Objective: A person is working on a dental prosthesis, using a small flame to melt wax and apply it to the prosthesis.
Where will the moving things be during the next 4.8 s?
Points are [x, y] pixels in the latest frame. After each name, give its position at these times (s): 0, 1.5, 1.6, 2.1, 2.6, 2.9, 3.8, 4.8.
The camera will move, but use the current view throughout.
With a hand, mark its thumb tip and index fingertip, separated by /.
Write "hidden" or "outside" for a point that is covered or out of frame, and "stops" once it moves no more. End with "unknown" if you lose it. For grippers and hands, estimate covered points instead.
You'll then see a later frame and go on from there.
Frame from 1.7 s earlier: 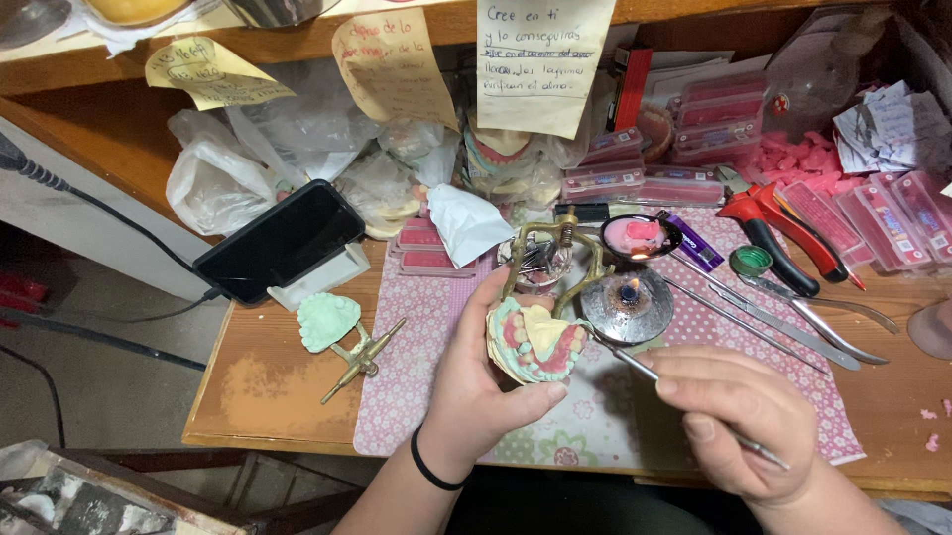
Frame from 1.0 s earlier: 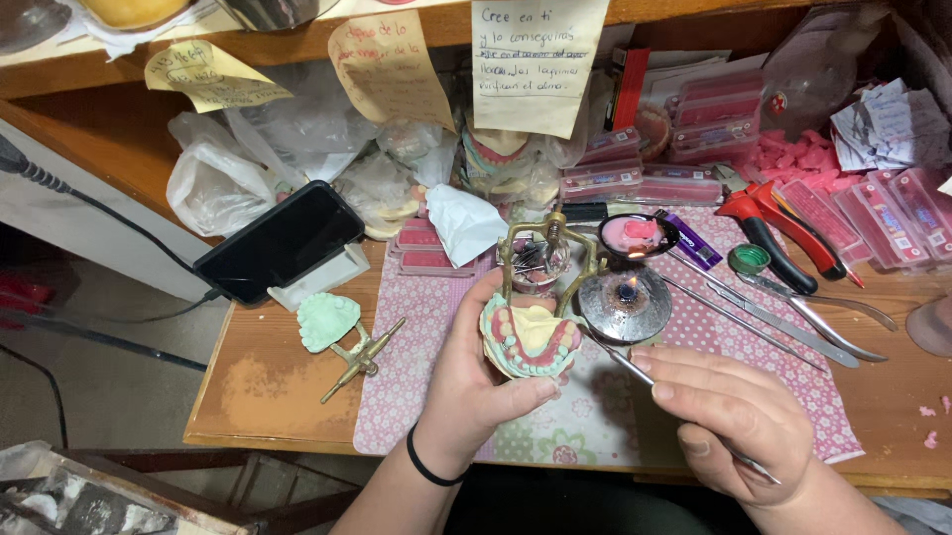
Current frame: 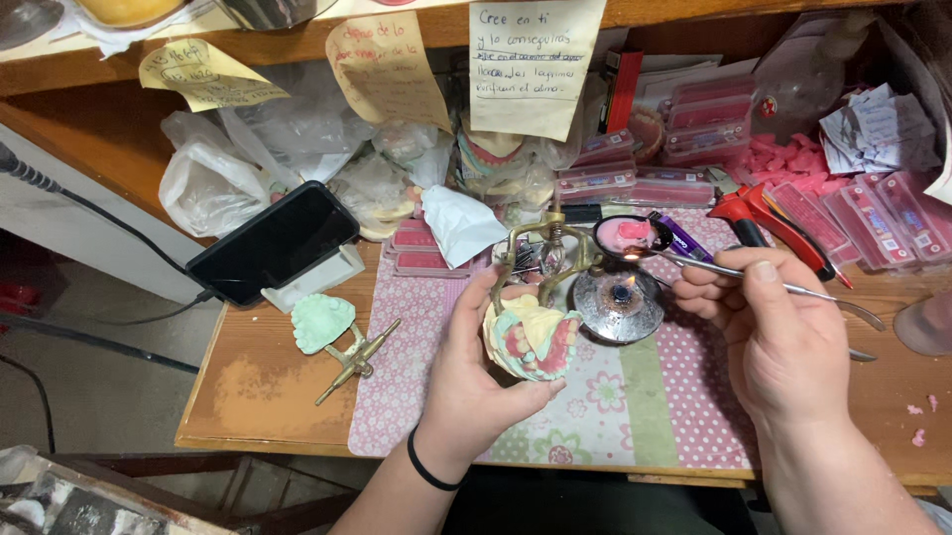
thin metal wax spatula: [736, 273] [692, 367] [691, 371] [724, 307] stops
right hand: [758, 258]/[722, 259] [710, 379]/[678, 365] [710, 382]/[675, 370] [727, 294]/[706, 296] stops

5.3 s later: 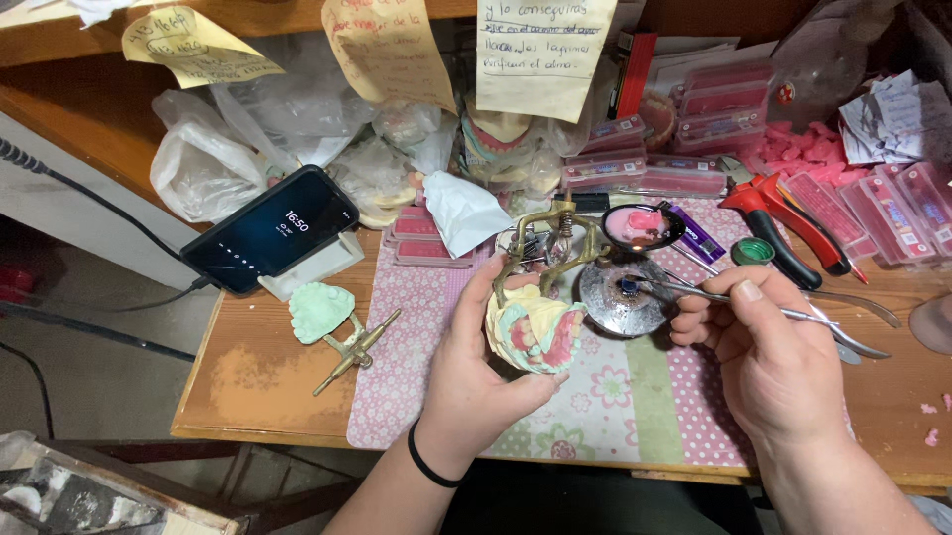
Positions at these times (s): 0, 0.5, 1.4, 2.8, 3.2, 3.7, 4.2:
thin metal wax spatula: [735, 302] [684, 357] [677, 362] [680, 370] [684, 367] [687, 379] [688, 371]
right hand: [737, 288]/[714, 290] [687, 360]/[653, 352] [678, 370]/[646, 356] [681, 380]/[646, 367] [689, 375]/[654, 363] [691, 388]/[654, 377] [690, 382]/[655, 369]

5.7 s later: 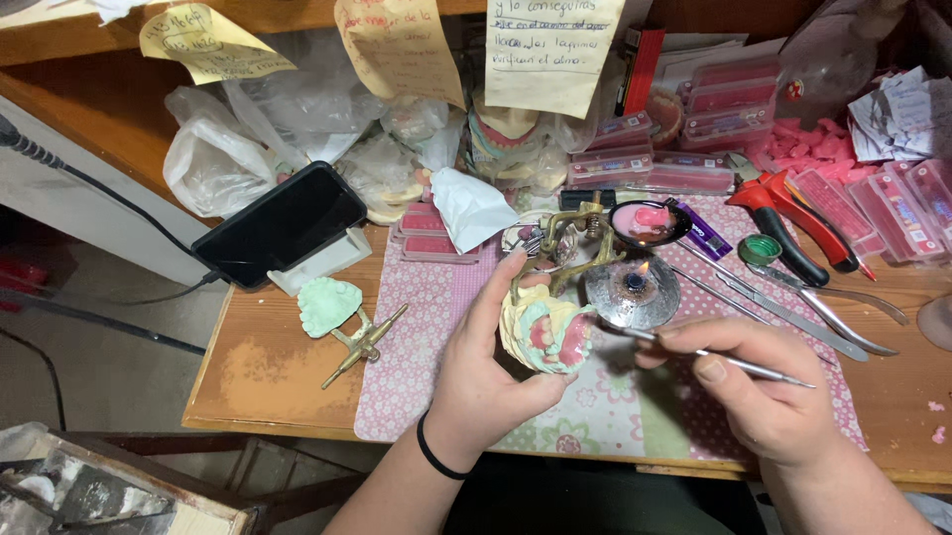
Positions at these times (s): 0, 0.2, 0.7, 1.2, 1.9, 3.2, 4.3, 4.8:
thin metal wax spatula: [704, 354] [696, 356] [756, 312] [757, 270] [687, 368] [667, 384] [688, 366] [681, 362]
right hand: [698, 365]/[669, 344] [692, 365]/[664, 345] [745, 301]/[719, 292] [760, 256]/[728, 248] [690, 381]/[658, 364] [660, 398]/[635, 377] [682, 378]/[653, 359] [672, 375]/[649, 356]

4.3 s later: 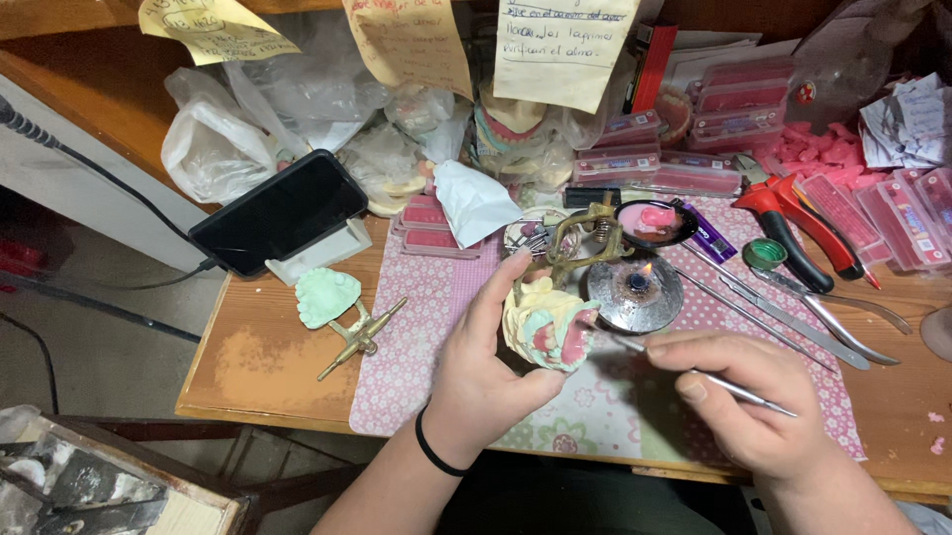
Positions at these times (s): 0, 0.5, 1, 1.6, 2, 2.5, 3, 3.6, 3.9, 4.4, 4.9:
dental cast with wax denture on brass articulator: [553, 305] [555, 307] [556, 305] [548, 298] [535, 299] [532, 304] [539, 298] [545, 305] [543, 304] [540, 300] [534, 297]
thin metal wax spatula: [692, 369] [685, 364] [710, 353] [812, 279] [765, 318] [749, 310] [772, 276] [718, 360] [693, 374] [686, 379] [682, 385]
left hand: [549, 370]/[523, 257] [551, 370]/[528, 258] [558, 367]/[527, 258] [563, 367]/[512, 256] [569, 346]/[490, 256] [573, 353]/[522, 271] [564, 370]/[521, 273] [565, 368]/[516, 281] [566, 365]/[510, 285] [563, 363]/[515, 275] [558, 365]/[512, 273]
right hand: [685, 381]/[656, 361] [676, 378]/[653, 357] [703, 364]/[682, 341] [822, 263]/[790, 257] [759, 302]/[729, 307] [749, 297]/[724, 302] [777, 267]/[748, 257] [741, 360]/[700, 353] [705, 382]/[673, 369] [697, 391]/[659, 370] [694, 400]/[653, 374]

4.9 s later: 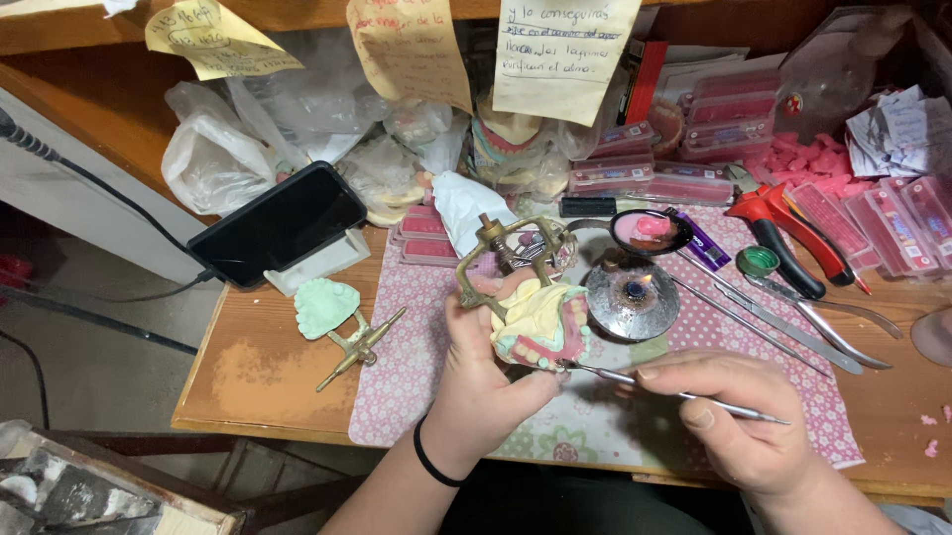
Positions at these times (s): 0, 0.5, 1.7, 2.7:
dental cast with wax denture on brass articulator: [531, 306] [531, 306] [532, 312] [546, 350]
thin metal wax spatula: [678, 392] [672, 387] [752, 327] [737, 304]
left hand: [555, 374]/[509, 283] [558, 373]/[497, 284] [567, 365]/[540, 266] [557, 371]/[529, 287]
right hand: [690, 407]/[649, 382] [681, 405]/[647, 379] [761, 322]/[720, 305] [746, 294]/[719, 292]

